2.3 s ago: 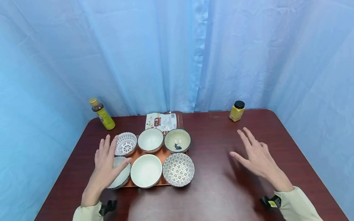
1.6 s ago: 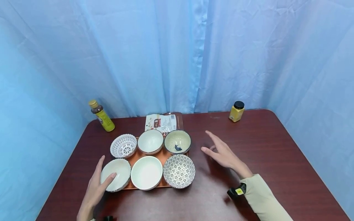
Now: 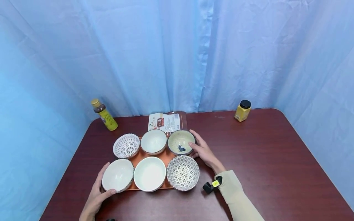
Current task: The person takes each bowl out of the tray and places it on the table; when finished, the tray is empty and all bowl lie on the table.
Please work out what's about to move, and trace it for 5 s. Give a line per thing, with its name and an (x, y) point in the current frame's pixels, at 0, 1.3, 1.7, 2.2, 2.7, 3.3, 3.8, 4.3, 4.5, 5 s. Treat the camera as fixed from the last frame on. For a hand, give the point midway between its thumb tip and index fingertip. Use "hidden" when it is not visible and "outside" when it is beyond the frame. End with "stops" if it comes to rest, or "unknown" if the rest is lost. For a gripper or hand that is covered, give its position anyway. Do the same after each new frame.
beige bowl with blue motif: (181, 142) (188, 136) (199, 134) (207, 133) stops
right hand: (193, 136) (202, 131) (211, 129) (219, 129) (221, 130) (229, 128) (228, 129) (217, 142) (209, 148) (197, 160)

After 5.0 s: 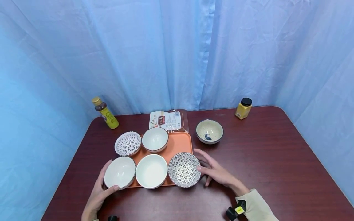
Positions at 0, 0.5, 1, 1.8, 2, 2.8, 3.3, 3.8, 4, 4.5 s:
black-and-white patterned bowl: (185, 169) (185, 169) (184, 170) (193, 161) (198, 155) (229, 135) (242, 131) (242, 131) (241, 132) (240, 133)
right hand: (198, 157) (195, 160) (195, 160) (203, 152) (210, 146) (241, 131) (254, 129) (254, 129) (254, 131) (253, 133)

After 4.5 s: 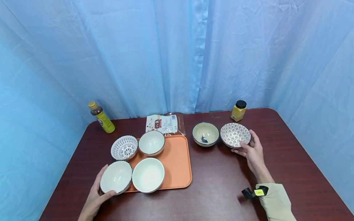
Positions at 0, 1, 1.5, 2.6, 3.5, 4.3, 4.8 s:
right hand: (248, 134) (247, 132) (254, 131) (221, 130) (173, 139) (162, 137) (162, 136)

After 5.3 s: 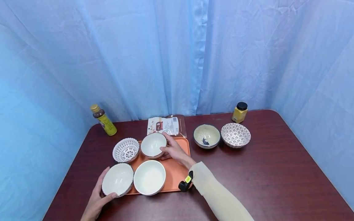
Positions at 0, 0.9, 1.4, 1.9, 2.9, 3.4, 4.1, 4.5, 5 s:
white bowl with dark rim: (154, 145) (172, 138) (190, 136) (213, 133) (252, 127) (263, 129) (269, 133) (266, 135) (265, 134)
right hand: (165, 138) (184, 133) (202, 132) (226, 130) (265, 125) (277, 129) (282, 134) (279, 135) (278, 135)

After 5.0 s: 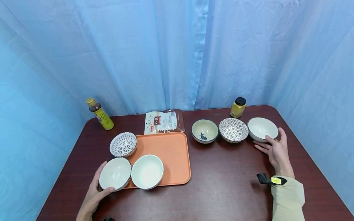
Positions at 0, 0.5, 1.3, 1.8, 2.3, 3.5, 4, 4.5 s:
right hand: (275, 130) (283, 130) (271, 121) (228, 127) (188, 148) (160, 162) stops

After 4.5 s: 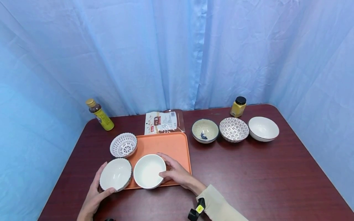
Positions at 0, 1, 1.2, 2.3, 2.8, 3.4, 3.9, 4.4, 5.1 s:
plain white bowl: (150, 171) (181, 163) (188, 162) (209, 159) stops
right hand: (161, 162) (191, 156) (199, 155) (220, 153) (222, 151) (235, 146) (215, 135) (177, 138) (155, 144)

